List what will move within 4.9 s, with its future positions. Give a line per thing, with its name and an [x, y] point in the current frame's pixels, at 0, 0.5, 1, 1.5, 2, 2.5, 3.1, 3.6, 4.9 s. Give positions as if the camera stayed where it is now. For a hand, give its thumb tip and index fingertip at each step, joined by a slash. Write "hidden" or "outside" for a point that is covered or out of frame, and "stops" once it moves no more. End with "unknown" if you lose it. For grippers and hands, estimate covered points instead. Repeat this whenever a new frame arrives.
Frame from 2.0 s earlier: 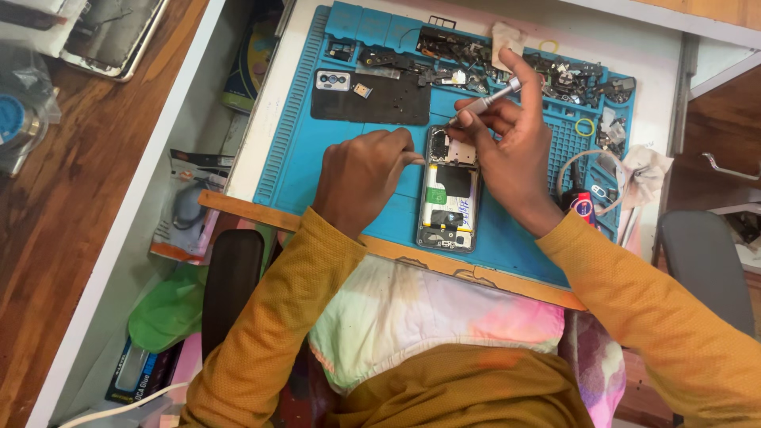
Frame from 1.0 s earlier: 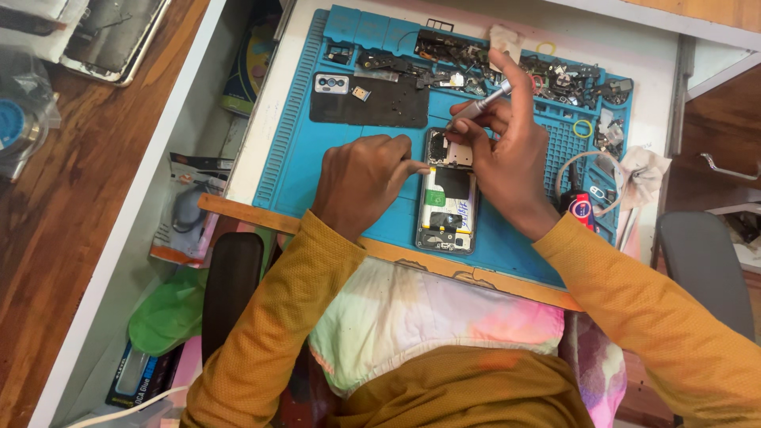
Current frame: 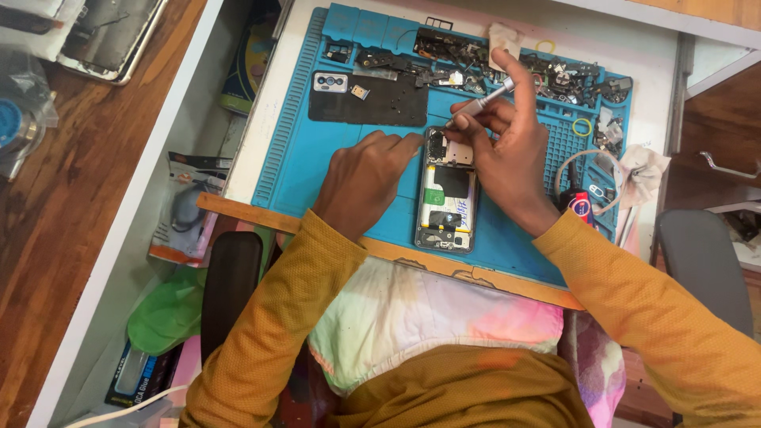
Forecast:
silver precision screwdriver: [478, 105] [477, 107] [468, 101] [454, 100] [413, 87] [412, 80] [435, 74] [426, 61] [471, 95]
left hand: [395, 159]/[415, 139] [397, 162]/[417, 140] [394, 158]/[410, 139] [377, 156]/[398, 135] [369, 141]/[389, 122] [365, 135]/[383, 123] [388, 135]/[395, 129] [384, 126]/[391, 122] [409, 149]/[413, 145]
right hand: [461, 116]/[497, 53] [461, 119]/[494, 55] [452, 112]/[487, 49] [440, 114]/[464, 49] [434, 109]/[397, 37] [436, 96]/[388, 28] [447, 92]/[413, 26] [445, 84]/[407, 9] [478, 109]/[460, 38]

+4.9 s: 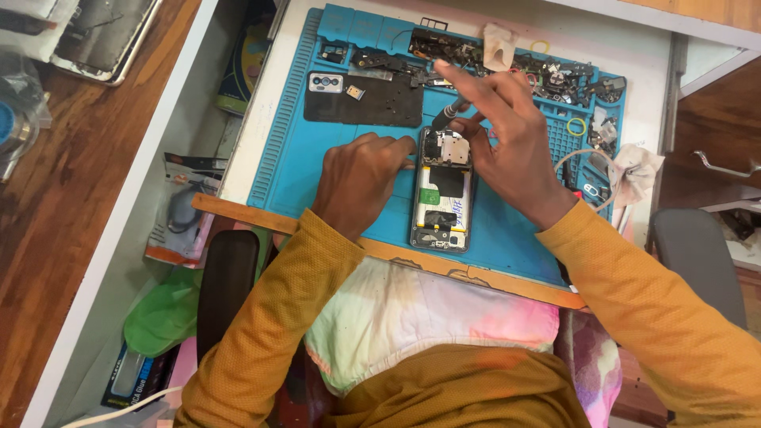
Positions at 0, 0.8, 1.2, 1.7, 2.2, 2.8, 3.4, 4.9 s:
silver precision screwdriver: [449, 112] [459, 131] [449, 129] [463, 124] [469, 127] [455, 120] [459, 101] [462, 83]
left hand: [398, 156]/[401, 154] [421, 160]/[422, 128] [415, 158]/[415, 132] [428, 151]/[427, 128] [434, 155]/[432, 133] [419, 151]/[418, 130] [424, 134]/[420, 107] [403, 147]/[397, 129]
right hand: [457, 123]/[438, 64] [447, 145]/[484, 78] [439, 142]/[477, 78] [451, 136]/[489, 72] [458, 140]/[496, 77] [445, 137]/[483, 74] [450, 111]/[489, 55] [459, 89]/[481, 35]

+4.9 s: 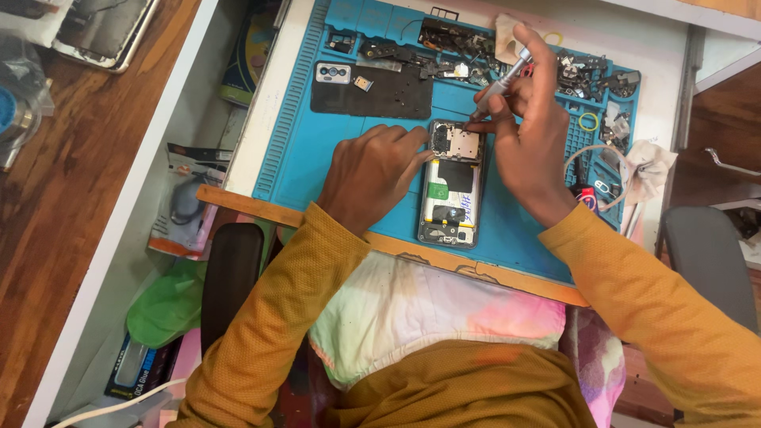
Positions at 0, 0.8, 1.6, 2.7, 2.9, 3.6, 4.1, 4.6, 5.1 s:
silver precision screwdriver: [497, 89] [499, 96] [481, 86] [466, 89] [465, 94] [459, 112] [461, 117] [451, 125] [453, 126]
left hand: [428, 158]/[422, 138] [431, 164]/[424, 146] [425, 153]/[418, 137] [424, 161]/[411, 149] [425, 165]/[414, 152] [418, 180]/[407, 170] [420, 184]/[409, 173] [415, 189]/[402, 179] [416, 191]/[404, 177]
right hand: [493, 95]/[524, 35] [493, 100]/[528, 46] [491, 104]/[488, 44] [465, 106]/[462, 44] [476, 108]/[456, 53] [463, 130]/[453, 71] [466, 125]/[457, 72] [462, 135]/[446, 82] [464, 134]/[449, 82]

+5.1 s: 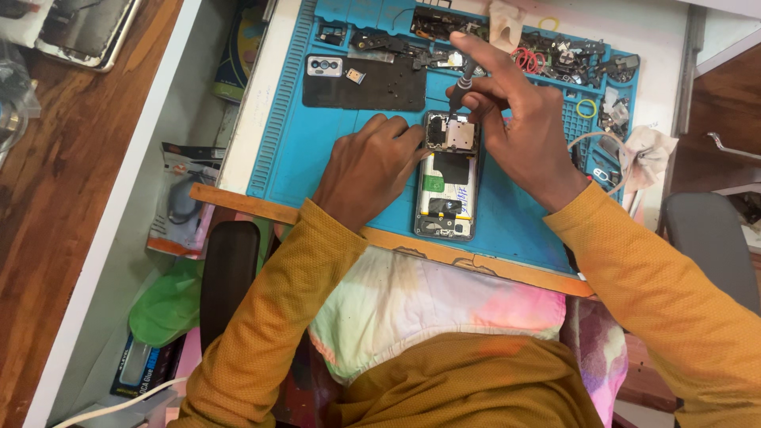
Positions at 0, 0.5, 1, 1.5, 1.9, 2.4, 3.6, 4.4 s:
silver precision screwdriver: [464, 83] [461, 77] [464, 74] [470, 85] [466, 93] [443, 128] [437, 132] [433, 134]
left hand: [426, 156]/[413, 142] [422, 152]/[410, 137] [409, 138]/[399, 107] [395, 154]/[385, 124] [396, 161]/[385, 140] [380, 159]/[371, 155] [381, 170]/[369, 160] [385, 160]/[374, 128]
right hand: [474, 93]/[461, 35] [467, 87]/[462, 30] [460, 90]/[476, 25] [468, 93]/[485, 36] [457, 103]/[497, 47] [441, 124]/[437, 111] [435, 129]/[432, 112] [440, 128]/[438, 117]

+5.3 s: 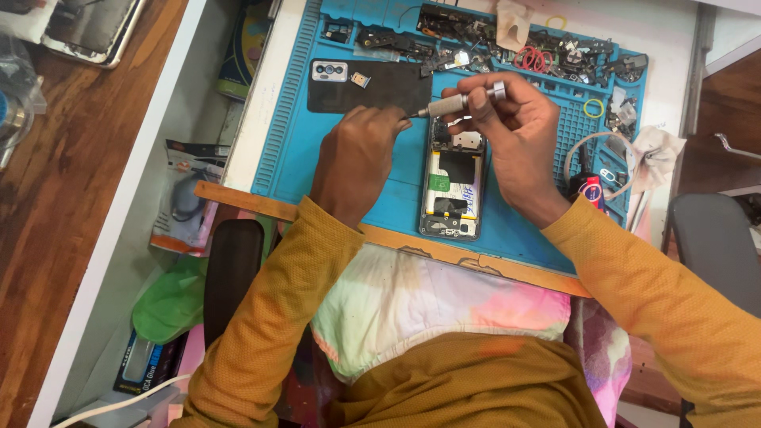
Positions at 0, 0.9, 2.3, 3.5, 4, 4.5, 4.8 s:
silver precision screwdriver: [455, 103] [517, 147] [536, 116] [519, 157] [515, 157] [516, 156] [509, 161]
opened smartphone with exposed internals: [453, 176] [447, 181] [449, 152] [444, 150] [441, 148] stops
left hand: [401, 124]/[397, 126] [401, 157]/[412, 163] [439, 182]/[432, 176] [430, 185]/[445, 176] [443, 190]/[442, 181] [413, 180]/[416, 178] [414, 181]/[417, 177]
right hand: [473, 93]/[462, 89] [493, 107]/[496, 135] [522, 115]/[543, 66] [514, 151]/[547, 110] [510, 151]/[541, 108] [505, 151]/[537, 105] [496, 157]/[529, 109]

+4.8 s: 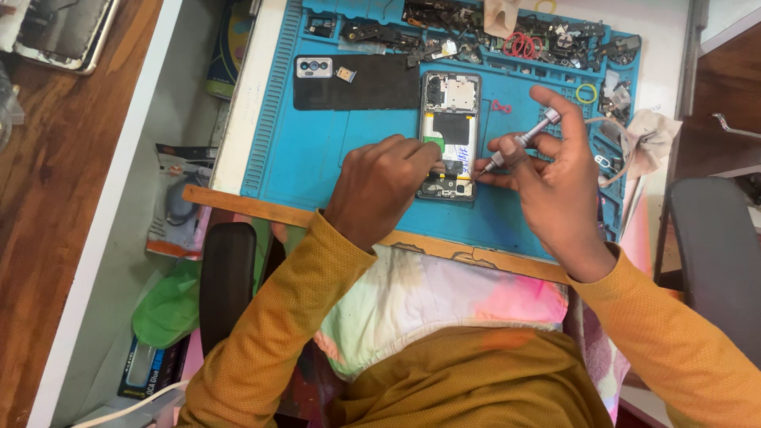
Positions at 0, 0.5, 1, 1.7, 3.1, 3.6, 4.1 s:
silver precision screwdriver: [516, 144] [518, 140] [520, 143] [520, 143] [498, 167] stops
left hand: [427, 166]/[430, 163] [436, 166]/[428, 164] [441, 172]/[431, 168] [442, 172]/[432, 168] [434, 175]/[435, 172] [437, 179]/[434, 176] [437, 181]/[433, 178]
right hand: [504, 141]/[533, 94] [508, 135]/[539, 87] [509, 140]/[539, 92] [503, 147]/[527, 90] [508, 178]/[477, 130] [499, 181]/[483, 122] [513, 171]/[487, 132]

